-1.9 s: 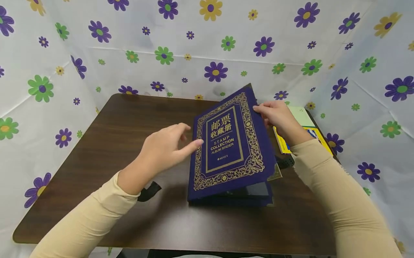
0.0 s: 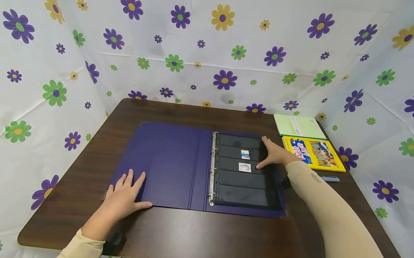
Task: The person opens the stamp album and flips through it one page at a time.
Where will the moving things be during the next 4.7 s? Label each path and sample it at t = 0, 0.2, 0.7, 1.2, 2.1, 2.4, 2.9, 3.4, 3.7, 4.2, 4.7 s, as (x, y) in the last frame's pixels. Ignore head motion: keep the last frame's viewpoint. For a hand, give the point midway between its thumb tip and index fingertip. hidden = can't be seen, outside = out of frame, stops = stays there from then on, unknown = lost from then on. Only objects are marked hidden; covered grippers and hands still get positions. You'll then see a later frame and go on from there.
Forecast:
black stamp page with blue and pink stamps: (246, 170) (246, 170) (246, 169) (250, 163) (228, 151) (224, 148) (196, 152) (185, 162) (188, 164) (188, 168) (188, 168)
right hand: (260, 151) (260, 152) (270, 146) (277, 153) (230, 119) (226, 117) (259, 164) (261, 168) (264, 155) (263, 155) (270, 148)

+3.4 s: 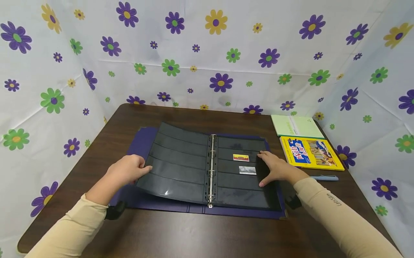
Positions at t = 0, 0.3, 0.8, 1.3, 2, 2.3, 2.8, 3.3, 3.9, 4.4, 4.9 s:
black stamp page with yellow-red and gray stamps: (246, 172) (246, 172) (246, 172) (246, 170) (247, 157) (241, 152) (215, 147) (199, 150) (182, 157) (178, 168) (183, 171)
left hand: (142, 172) (144, 181) (176, 195) (175, 195) (175, 195) (175, 188) (205, 148) (188, 144) (150, 158) (142, 184) (167, 182)
right hand: (258, 169) (261, 155) (261, 156) (267, 148) (269, 139) (257, 128) (220, 118) (230, 131) (257, 170) (258, 155) (258, 154)

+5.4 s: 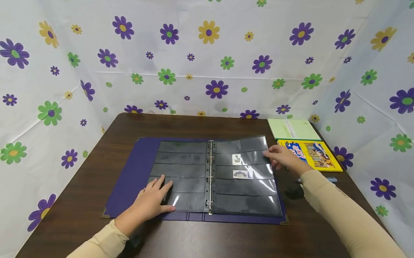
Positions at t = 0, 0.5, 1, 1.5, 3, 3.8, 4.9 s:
black stamp page with white and purple stamps: (245, 176) (246, 167) (229, 156) (207, 155) (177, 176) stops
black stamp page with white and orange stamps: hidden hidden (239, 184) (239, 184) (239, 184) (239, 184) (238, 175)
left hand: (172, 197) (171, 197) (185, 164) (203, 149) (163, 187) (171, 196) (170, 196)
right hand: (266, 156) (269, 149) (242, 125) (211, 119) (257, 160) (258, 157) (265, 159)

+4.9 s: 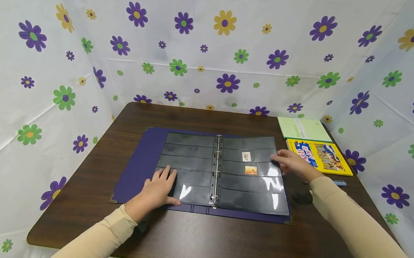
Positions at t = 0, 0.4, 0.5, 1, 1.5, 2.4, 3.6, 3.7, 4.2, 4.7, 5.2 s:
black stamp page with white and orange stamps: (251, 173) (254, 165) (253, 160) (232, 149) (206, 153) (189, 167) (187, 171) stops
black stamp page with portrait and gray stamps: hidden hidden hidden (252, 174) (252, 174) (252, 174) (249, 173) (249, 172) (249, 159) (228, 150) (201, 157)
left hand: (177, 188) (176, 187) (176, 186) (209, 140) (185, 138) (152, 176) (171, 183) (171, 183) (184, 156) (231, 146) (186, 141)
right hand: (274, 158) (277, 148) (274, 140) (234, 118) (234, 140) (258, 171) (273, 151) (275, 158) (271, 136) (234, 118) (245, 142)

